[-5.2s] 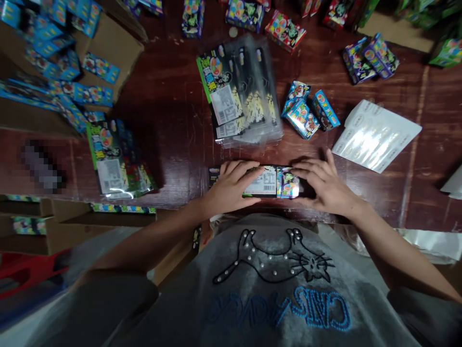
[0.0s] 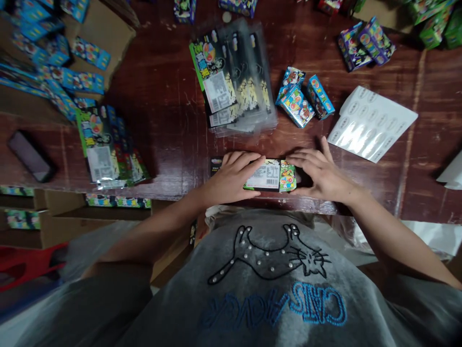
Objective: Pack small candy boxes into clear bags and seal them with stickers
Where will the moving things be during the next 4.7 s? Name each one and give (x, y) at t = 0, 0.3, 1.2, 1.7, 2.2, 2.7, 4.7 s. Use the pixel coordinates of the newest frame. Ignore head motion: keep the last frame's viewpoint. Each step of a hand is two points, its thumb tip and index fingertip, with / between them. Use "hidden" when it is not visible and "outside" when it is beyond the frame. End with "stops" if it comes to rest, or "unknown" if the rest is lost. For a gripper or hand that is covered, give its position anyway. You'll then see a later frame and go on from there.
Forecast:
clear bag with green and black printed card: (247, 173) (248, 170) (253, 164) (248, 158) (263, 158) (326, 166) (207, 129)
left hand: (258, 191)/(268, 159) (257, 188)/(267, 155) (251, 145)/(255, 139) (255, 138)/(256, 137) (264, 139)/(262, 138) (327, 151)/(325, 152) (187, 133)/(169, 113)
right hand: (291, 196)/(284, 161) (293, 187)/(284, 155) (280, 153)/(285, 133) (275, 146)/(274, 139) (280, 136)/(285, 139) (370, 103)/(369, 82) unknown

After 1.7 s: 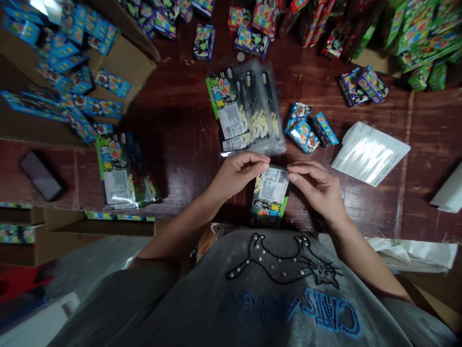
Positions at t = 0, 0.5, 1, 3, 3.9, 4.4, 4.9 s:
clear bag with green and black printed card: (270, 195) (277, 197) (313, 202) (243, 161) (254, 210) (249, 214) (250, 213)
white sticker sheet: (370, 154) (370, 154) (367, 154) (362, 161) stops
left hand: (269, 167)/(268, 165) (278, 169)/(274, 166) (334, 180)/(331, 180) (213, 169)/(195, 148) (243, 188)/(241, 186) (240, 189)/(240, 186) (241, 199)/(240, 192)
right hand: (288, 176)/(287, 169) (294, 169)/(297, 169) (371, 141)/(369, 121) unknown

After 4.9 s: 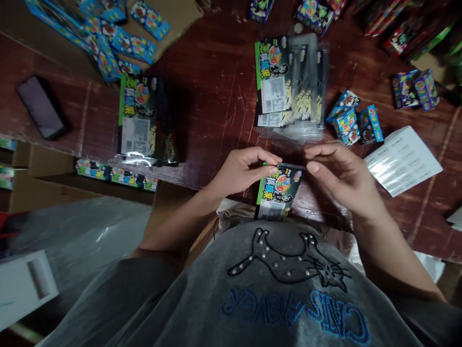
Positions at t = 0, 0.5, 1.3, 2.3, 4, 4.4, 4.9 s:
clear bag with green and black printed card: (279, 193) (278, 194) (115, 126) (115, 113) stops
clear bag with green and black printed card: (272, 76) (272, 76) (268, 86) (277, 180) (263, 155) (270, 151) (269, 139)
small blue candy box: (149, 19) (149, 19) (149, 19) (149, 19) (149, 19) (196, 58) (257, 109)
left hand: (279, 173)/(276, 167) (279, 174)/(279, 165) (159, 70)/(160, 72) (291, 172)/(290, 171) (264, 145)/(264, 142) (194, 34)/(165, 3) unknown
right hand: (305, 168)/(306, 151) (285, 167)/(286, 159) (268, 128)/(269, 123) (288, 155)/(291, 146) unknown

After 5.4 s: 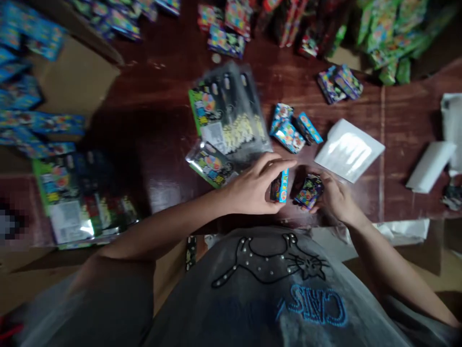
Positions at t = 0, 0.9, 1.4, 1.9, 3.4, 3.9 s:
small blue candy box: (280, 185) (288, 195) (281, 190) (286, 184) (286, 184) hidden
small purple candy box: (308, 191) (305, 196) (303, 196) (303, 196) hidden (303, 202)
small red candy box: hidden hidden hidden hidden (333, 199) (338, 189)
small green candy box: hidden hidden hidden (432, 57) (363, 209) (386, 209)
left hand: (278, 201)/(297, 165) (288, 207)/(297, 178) (275, 200)/(295, 184) (291, 7)/outside (339, 195)/(330, 182) (315, 208)/(330, 181)
right hand: (321, 171)/(303, 172) (316, 205)/(329, 159) (359, 63)/(374, 41) (400, 89)/(410, 74) (374, 194)/(377, 191) (378, 203)/(384, 191)

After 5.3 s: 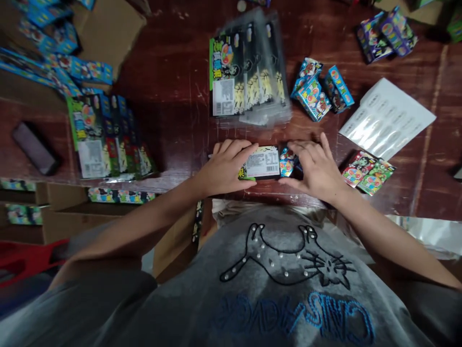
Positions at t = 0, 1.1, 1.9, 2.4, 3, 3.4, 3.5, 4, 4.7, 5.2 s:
clear bag with green and black printed card: (247, 162) (252, 164) (262, 160) (261, 170) (261, 165) (264, 158) (271, 151) (279, 167) (284, 172) (296, 173)
small purple candy box: (297, 168) (302, 157) (289, 165) hidden hidden hidden hidden hidden hidden hidden
small red candy box: (357, 169) (357, 169) (359, 168) (306, 180) hidden hidden hidden hidden hidden hidden
small green candy box: (376, 176) (376, 176) (356, 181) (346, 183) (319, 163) (309, 136) (307, 113) hidden hidden hidden
left hand: (251, 180)/(256, 146) (254, 183)/(265, 149) (264, 178)/(277, 145) (265, 187)/(282, 153) (265, 183)/(282, 149) (273, 174)/(275, 131) (283, 169)/(271, 115) (267, 140)/(269, 132) (286, 140)/(283, 141) (304, 146)/(302, 144)
right hand: (281, 182)/(286, 140) (297, 182)/(295, 134) (336, 192)/(366, 146) (312, 197)/(306, 171) (309, 186)/(306, 151) (302, 172)/(301, 135) (305, 162)/(313, 123) (300, 145)/(307, 129) (303, 148)/(303, 140) (334, 154)/(324, 149)

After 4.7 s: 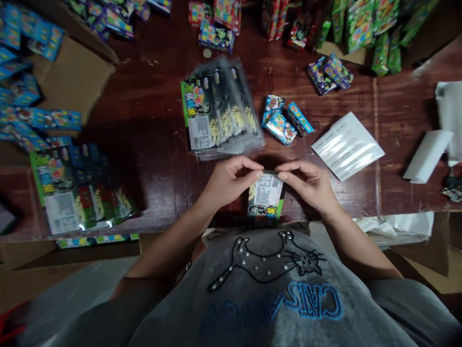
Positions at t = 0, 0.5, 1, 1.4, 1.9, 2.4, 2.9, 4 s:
clear bag with green and black printed card: (266, 197) (277, 196) (282, 184) (282, 184) (282, 184) (282, 184) (282, 184) (279, 180)
white sticker sheet: (347, 147) (347, 147) (358, 152) (374, 151) (368, 153) (370, 159) (361, 155) (365, 160)
left hand: (262, 171)/(260, 170) (279, 173)/(278, 170) (356, 145)/(382, 116) (367, 139)/(365, 131) (364, 128)/(354, 126) (376, 122)/(343, 139) (356, 136)/(354, 129) (283, 153)/(282, 143)
right hand: (278, 177)/(277, 168) (304, 180)/(296, 175) (369, 152)/(380, 136) (396, 148)/(394, 147) (410, 141)/(385, 158) (398, 145)/(385, 156) (381, 150)/(376, 153) (385, 178)/(398, 154)

